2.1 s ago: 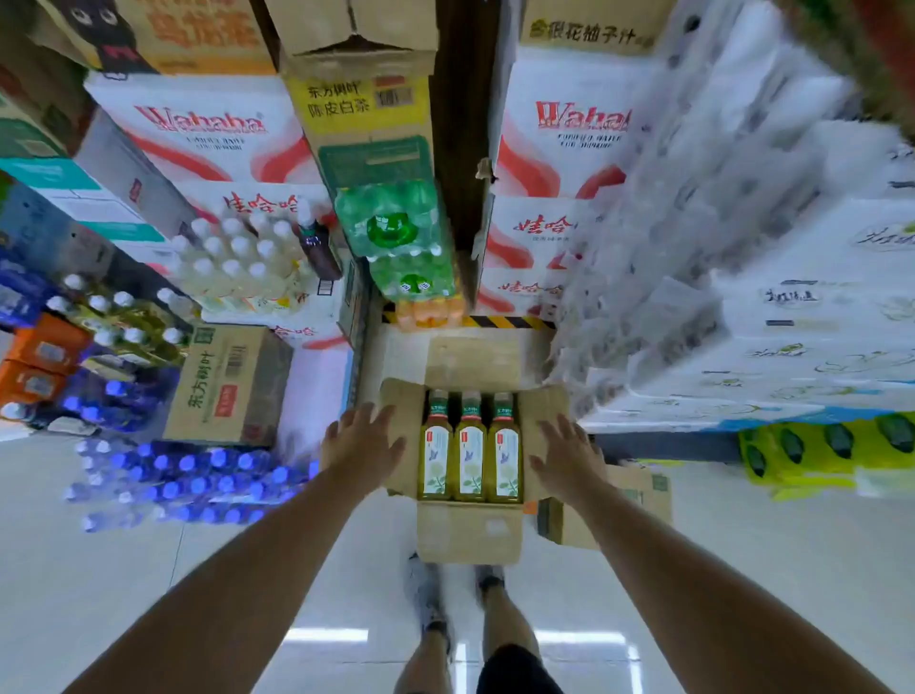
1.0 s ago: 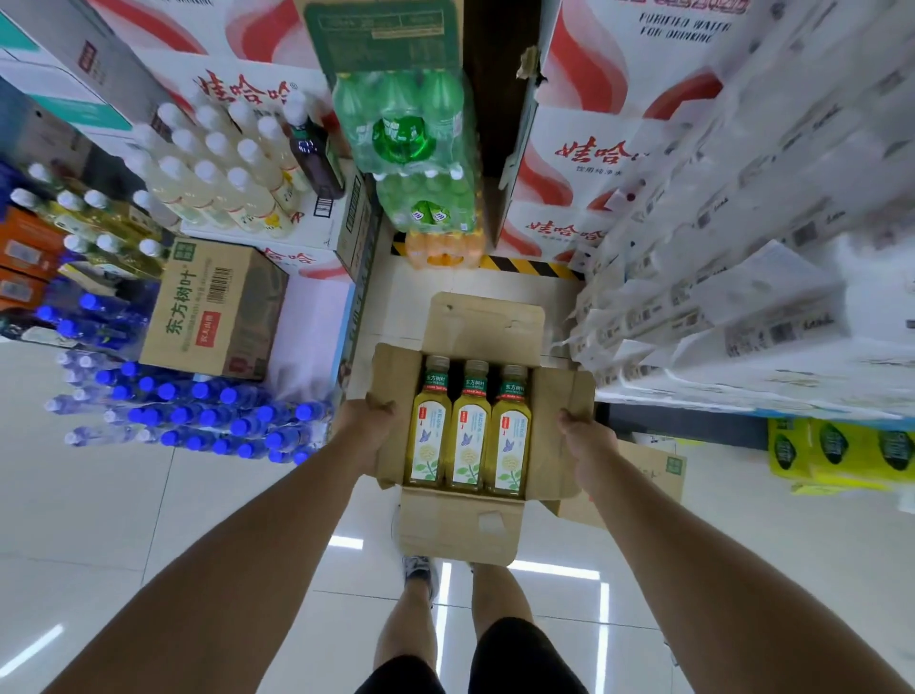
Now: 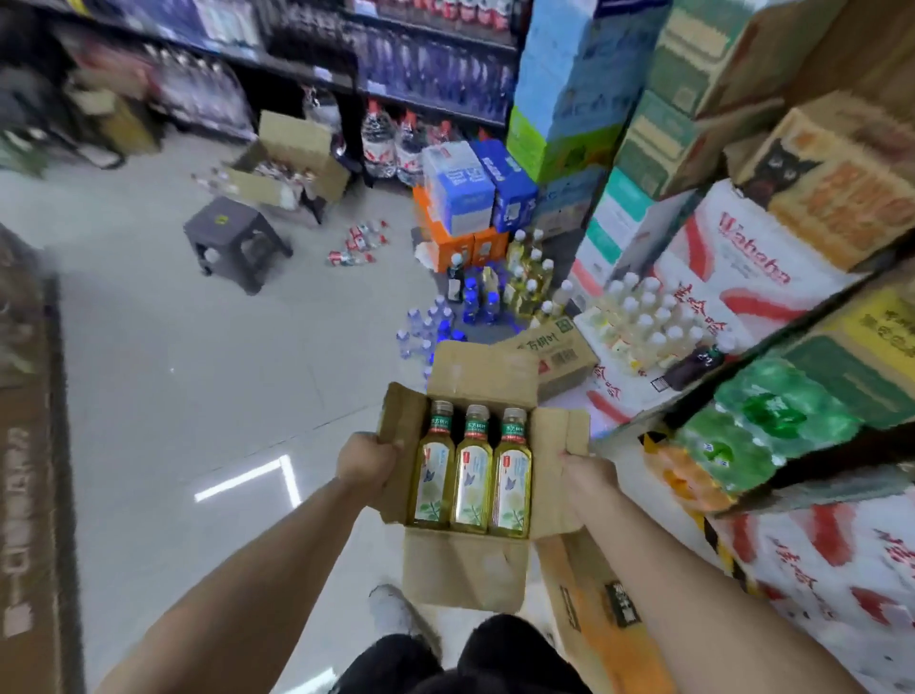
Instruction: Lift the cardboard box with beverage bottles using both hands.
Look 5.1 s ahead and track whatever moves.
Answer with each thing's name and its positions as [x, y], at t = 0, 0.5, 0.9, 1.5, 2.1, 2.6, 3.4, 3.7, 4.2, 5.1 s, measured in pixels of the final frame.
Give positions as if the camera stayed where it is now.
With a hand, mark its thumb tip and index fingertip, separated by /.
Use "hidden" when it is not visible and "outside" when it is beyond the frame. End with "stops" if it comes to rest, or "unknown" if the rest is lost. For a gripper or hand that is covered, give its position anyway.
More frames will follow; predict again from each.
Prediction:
open cardboard box: [473, 477] [240, 376] [109, 291] outside outside outside outside outside outside outside
left hand: [398, 440]/[393, 451] [151, 361]/[148, 371] [13, 297]/[18, 307] outside outside outside outside outside outside outside
right hand: [550, 454]/[562, 466] [309, 327]/[331, 336] [161, 238]/[193, 246] [29, 129]/[50, 139] outside outside outside outside outside outside

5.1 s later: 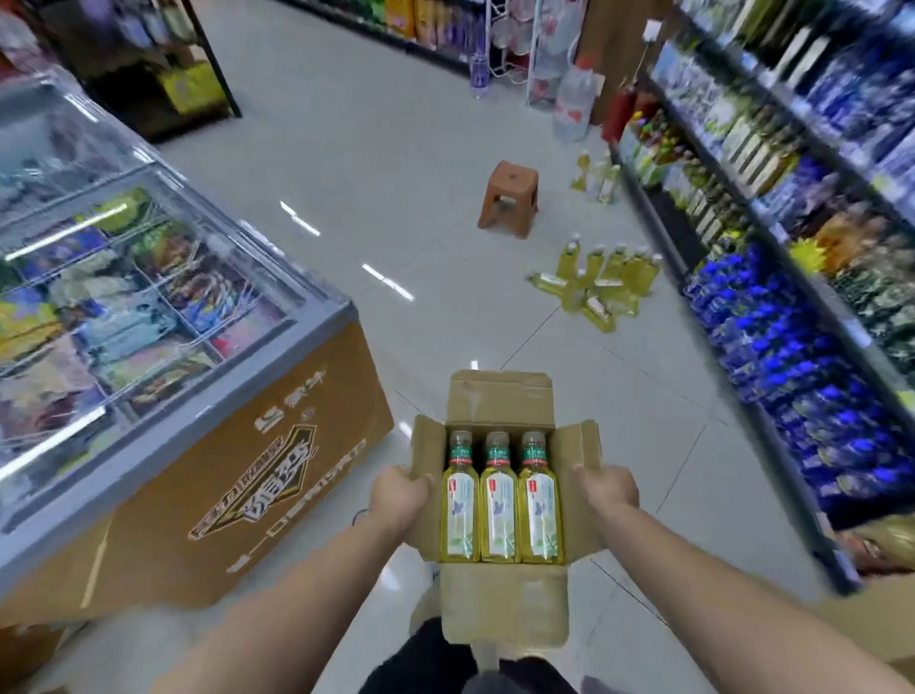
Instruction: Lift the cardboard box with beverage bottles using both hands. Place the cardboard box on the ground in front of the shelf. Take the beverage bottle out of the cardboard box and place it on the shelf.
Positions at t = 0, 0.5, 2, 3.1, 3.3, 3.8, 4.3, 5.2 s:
open cardboard box: [500, 504] [502, 235] [652, 51] [632, 168] [631, 174] stops
left hand: [431, 476]/[427, 488] [462, 217]/[458, 219] [640, 45]/[637, 41] [629, 162]/[626, 160] [627, 166]/[624, 165] [643, 156]/[654, 156] [649, 172]/[658, 174] [633, 148]/[638, 151]
right hand: [574, 462]/[581, 481] [557, 230]/[564, 247] [680, 72]/[674, 81] [644, 184]/[636, 187] [642, 191]/[635, 192] [658, 178]/[666, 177] [648, 186]/[650, 186] [638, 160]/[638, 164]

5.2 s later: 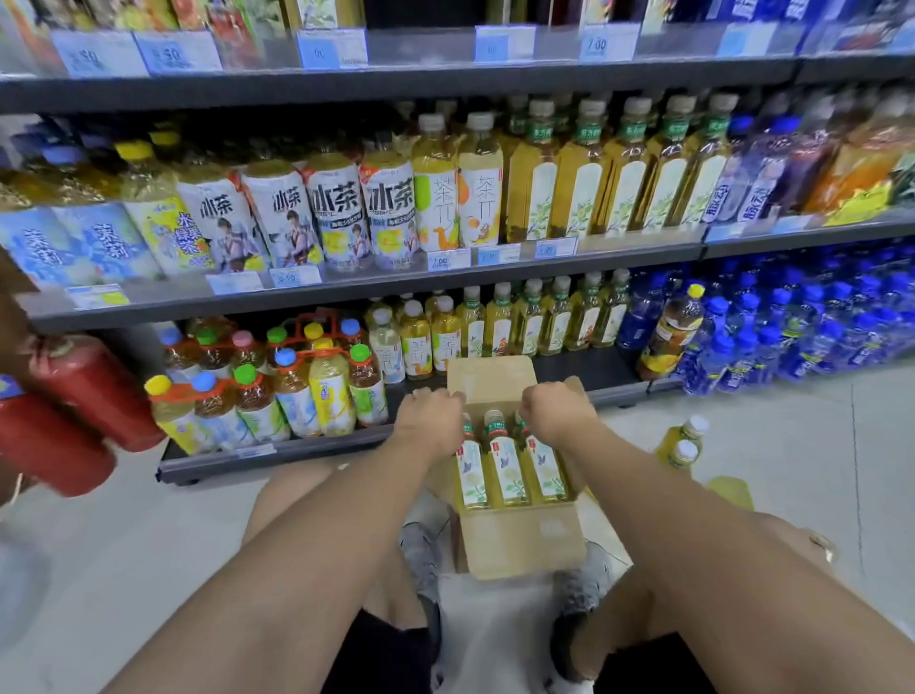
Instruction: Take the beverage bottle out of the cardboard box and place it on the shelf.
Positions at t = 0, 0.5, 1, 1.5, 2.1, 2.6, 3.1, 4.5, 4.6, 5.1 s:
yellow tea bottle with green neck: [505, 462] [505, 462] [506, 448] [477, 397] [469, 378] [453, 343] [409, 59] outside outside outside
yellow tea bottle with green neck: [543, 462] [543, 462] [543, 462] [543, 462] [531, 470] [515, 394] [499, 12] outside outside outside
left hand: [456, 416]/[454, 404] [462, 435]/[458, 419] [486, 438]/[475, 422] [499, 415]/[466, 380] [484, 393]/[455, 361] [476, 358]/[442, 322] [450, 111]/[409, 32] outside outside outside
right hand: [537, 409]/[532, 411] [494, 429]/[507, 428] [487, 402]/[508, 416] [515, 359]/[508, 364] [513, 427]/[527, 416] [502, 369]/[521, 357] outside outside outside [465, 2]/outside

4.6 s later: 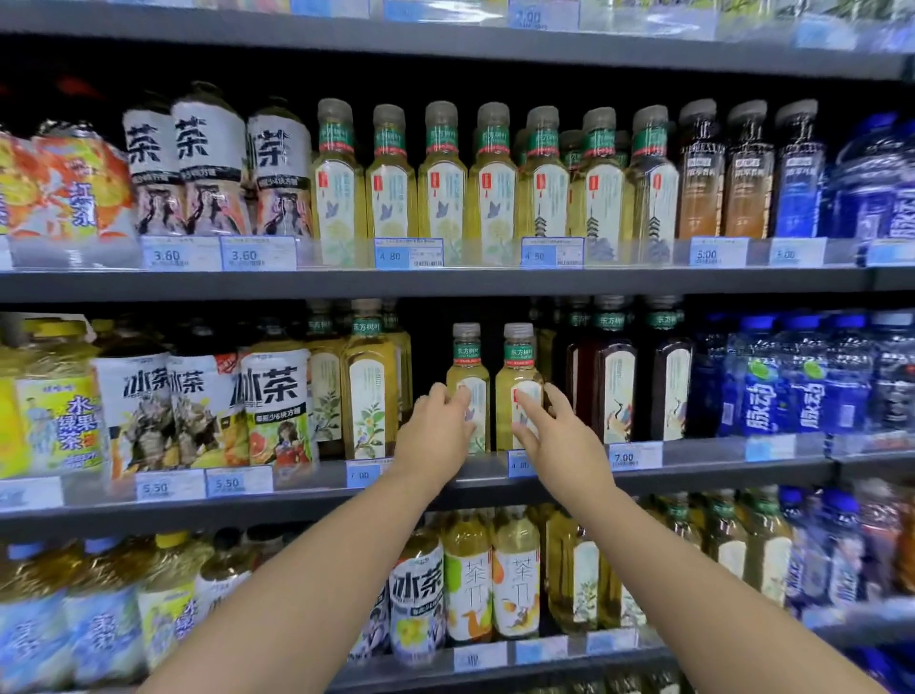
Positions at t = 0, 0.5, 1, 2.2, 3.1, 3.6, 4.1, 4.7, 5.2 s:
yellow tea bottle with green neck: [467, 395] [467, 387] [470, 373] stops
yellow tea bottle with green neck: [519, 393] [510, 387] [504, 372] [499, 362] stops
left hand: [473, 418]/[463, 400] [476, 414]/[473, 400] [468, 418]/[475, 397] [496, 429]/[492, 421] outside outside outside outside outside
right hand: [519, 424]/[522, 391] [498, 425]/[494, 399] [514, 398]/[504, 381] [511, 420]/[510, 385] outside outside outside outside outside

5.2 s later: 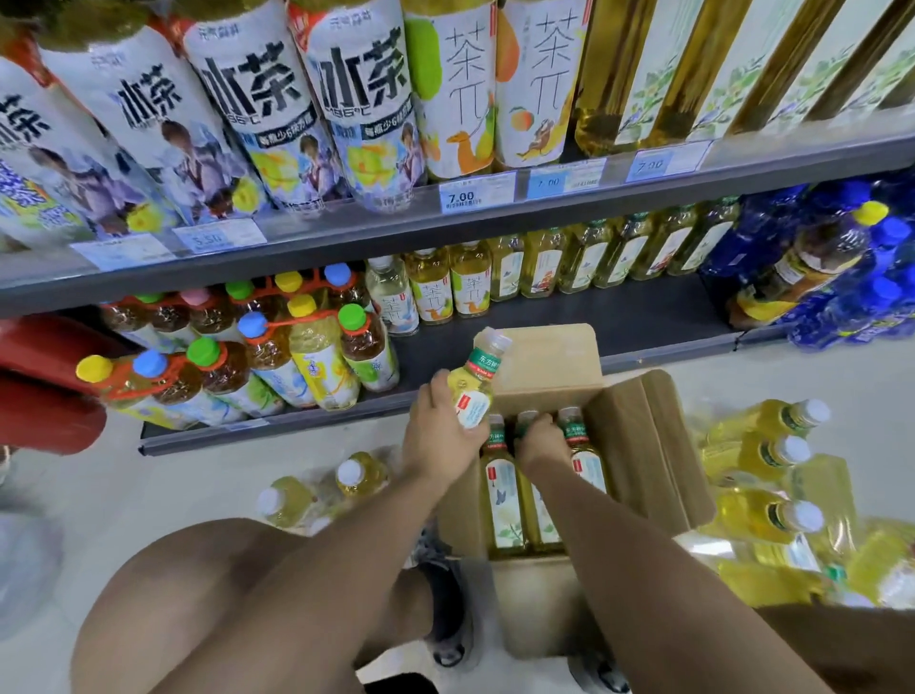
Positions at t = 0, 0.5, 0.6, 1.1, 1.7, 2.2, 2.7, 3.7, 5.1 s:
yellow tea bottle with green neck: [469, 393] [487, 389] [498, 378] hidden hidden outside outside outside outside
yellow tea bottle with green neck: [540, 489] [550, 480] [558, 462] hidden hidden hidden outside outside hidden
left hand: [486, 425]/[446, 374] [499, 425]/[462, 364] [519, 410]/[469, 347] [691, 25]/outside unknown
right hand: [524, 443]/[538, 427] [529, 422]/[549, 407] [543, 406]/[558, 387] unknown

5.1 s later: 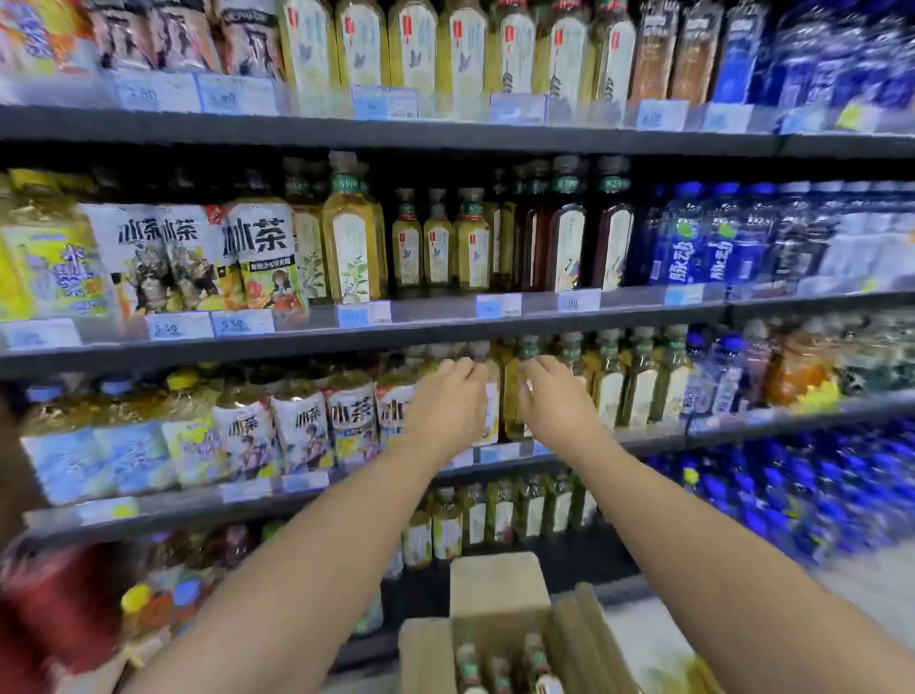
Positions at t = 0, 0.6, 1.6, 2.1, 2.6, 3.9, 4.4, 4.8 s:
yellow tea bottle with green neck: [542, 673] outside [514, 657] [436, 632] [435, 635] [464, 240] [441, 210] [420, 233]
yellow tea bottle with green neck: [470, 674] [470, 674] [470, 674] [470, 674] outside [552, 227] [482, 211] [464, 227]
left hand: [481, 388]/[482, 376] [463, 671]/[457, 638] [537, 683]/[492, 623] [457, 668]/[413, 623] [455, 673]/[418, 628] [492, 300]/[448, 251] [464, 263]/[434, 232] [432, 267]/[398, 259]
right hand: [524, 380]/[521, 370] [507, 678]/[520, 655] [504, 583]/[520, 590] [485, 641]/[487, 649] outside [514, 265]/[537, 213] [466, 251]/[475, 208] [459, 252]/[474, 221]

